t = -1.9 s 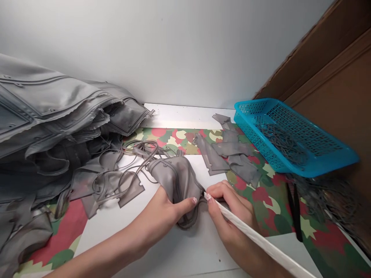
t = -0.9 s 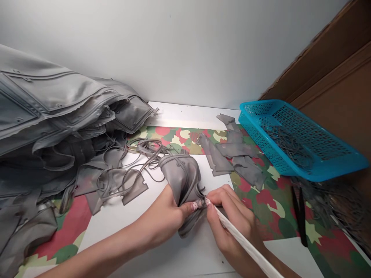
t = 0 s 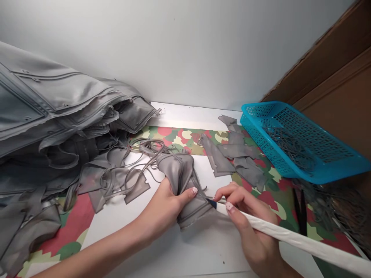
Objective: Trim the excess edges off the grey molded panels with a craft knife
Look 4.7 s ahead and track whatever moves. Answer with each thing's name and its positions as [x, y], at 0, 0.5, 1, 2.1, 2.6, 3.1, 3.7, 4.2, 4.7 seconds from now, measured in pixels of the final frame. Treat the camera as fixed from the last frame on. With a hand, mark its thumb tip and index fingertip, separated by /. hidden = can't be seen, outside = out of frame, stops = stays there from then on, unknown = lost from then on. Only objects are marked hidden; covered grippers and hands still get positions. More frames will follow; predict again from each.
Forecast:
craft knife with long white handle: [281, 233] [261, 205] [266, 206] [269, 207] [278, 231] [269, 203] [270, 220] [278, 239] [258, 250]
left hand: [198, 183]/[190, 176] [197, 184]/[188, 179] [198, 184]/[189, 176] [198, 184]/[188, 182] [201, 186]/[192, 184] [200, 186]/[192, 182] [205, 194]/[195, 184] [199, 195]/[194, 188] unknown
right hand: [230, 203]/[231, 218] [219, 193]/[214, 202] [220, 190]/[214, 201] [220, 191]/[215, 204] [218, 198]/[219, 212] [235, 191]/[235, 205] [223, 208]/[223, 221] [220, 214]/[219, 225] [220, 224]/[215, 233]

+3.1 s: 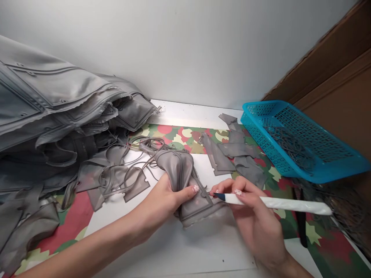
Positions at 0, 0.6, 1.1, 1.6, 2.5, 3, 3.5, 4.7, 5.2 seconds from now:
grey molded rubber panel: [185, 185] [187, 187] [189, 190] [189, 190] [188, 191] [189, 191] [188, 189] [196, 191] [194, 190]
craft knife with long white handle: [270, 202] [272, 220] [279, 239] [259, 249] [251, 248] [277, 225] [252, 200] [252, 245] [258, 241]
left hand: [201, 185]/[192, 180] [206, 193]/[195, 183] [199, 194]/[194, 187] unknown
right hand: [236, 190]/[236, 204] [223, 207]/[223, 220] [220, 213]/[220, 224] [221, 223]/[216, 232] [224, 225]/[218, 233] [224, 204]/[225, 216] [214, 193]/[216, 205] [211, 203]/[207, 215] [217, 198]/[215, 206]

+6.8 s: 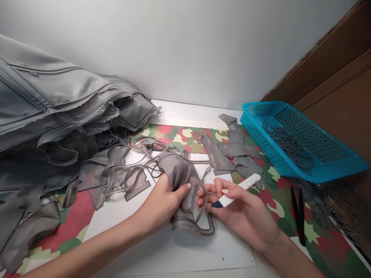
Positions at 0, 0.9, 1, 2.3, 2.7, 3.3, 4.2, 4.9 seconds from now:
grey molded rubber panel: [184, 187] [188, 190] [190, 193] stops
craft knife with long white handle: [235, 192] [254, 185] [253, 191] [242, 198] [236, 193] [240, 191] [280, 204] [279, 204]
left hand: [193, 183]/[190, 184] [188, 189]/[189, 179] [201, 186]/[197, 187] [204, 189]/[200, 190] [207, 193]/[200, 208] [201, 185]/[196, 193] [200, 182]/[196, 184] [200, 185]/[198, 189]
right hand: [224, 191]/[230, 200] [251, 179]/[256, 184] [250, 182]/[253, 188] [219, 198]/[218, 207] [222, 192]/[226, 199] [225, 188]/[229, 191] [230, 187]/[228, 196] [229, 191]/[228, 202]

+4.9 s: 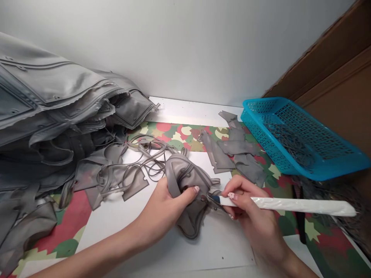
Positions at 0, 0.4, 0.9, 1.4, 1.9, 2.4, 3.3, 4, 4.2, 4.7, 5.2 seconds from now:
grey molded rubber panel: [188, 193] [189, 195] [190, 195] [191, 196] [190, 193] [189, 190] [187, 190] [193, 194] [194, 197] [198, 205] [190, 201]
craft knife with long white handle: [281, 204] [275, 204] [278, 216] [270, 213] [263, 231] [274, 237] [250, 200] [285, 211] [292, 213] [287, 213] [260, 201]
left hand: [199, 185]/[197, 188] [200, 189]/[200, 195] [200, 191]/[196, 202] [200, 191]/[200, 202] [197, 190]/[193, 202] [194, 175]/[193, 178] [198, 178]/[197, 177] [198, 183]/[199, 192] [202, 188]/[201, 196] [205, 191]/[204, 203] [197, 181]/[197, 190]
right hand: [229, 190]/[228, 202] [219, 192]/[219, 204] [213, 195]/[220, 208] [214, 192]/[232, 220] [206, 197]/[222, 222] [218, 194]/[230, 223] [220, 197]/[206, 200] [231, 201]/[220, 219] [233, 209]/[226, 231] [231, 210]/[226, 238] [236, 183]/[224, 204]

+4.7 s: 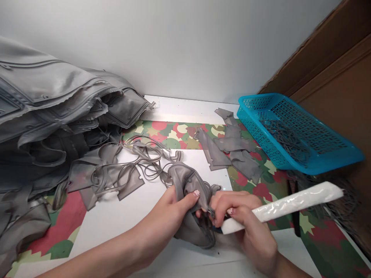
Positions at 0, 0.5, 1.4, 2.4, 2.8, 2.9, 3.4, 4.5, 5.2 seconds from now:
grey molded rubber panel: [192, 202] [185, 199] stops
craft knife with long white handle: [278, 208] [252, 197] [279, 209] [282, 205] [281, 202] [282, 202] [280, 229] [281, 227] [277, 241]
left hand: [200, 188]/[199, 200] [191, 179]/[192, 188] [196, 195]/[200, 191] [196, 192]/[197, 200] [196, 192]/[198, 199] [196, 193]/[199, 200] [198, 196]/[201, 198] [190, 188]/[193, 189] [188, 192]/[188, 192]
right hand: [224, 206]/[219, 234] [229, 180]/[217, 201] [228, 188]/[223, 201] [229, 192]/[230, 208] [229, 191]/[229, 208] [226, 191]/[226, 207] [215, 194]/[215, 214] [219, 197]/[218, 215] [205, 205]/[207, 221]

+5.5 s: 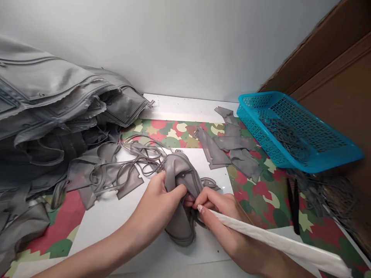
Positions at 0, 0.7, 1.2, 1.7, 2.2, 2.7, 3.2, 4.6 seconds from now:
craft knife with long white handle: [270, 239] [280, 215] [280, 209] [277, 200] [270, 200] [257, 203] [270, 205] [282, 236]
left hand: [188, 189]/[189, 190] [192, 193]/[195, 190] [197, 193]/[192, 180] [195, 190]/[187, 180] [197, 196]/[190, 184] [197, 199]/[193, 190] [200, 198]/[192, 193] [197, 198]/[194, 190]
right hand: [201, 206]/[203, 220] [214, 194]/[215, 202] [218, 192]/[221, 200] [223, 188]/[224, 194] [228, 191]/[221, 196] [217, 201]/[211, 211] [216, 197]/[218, 211] [209, 205]/[215, 217]

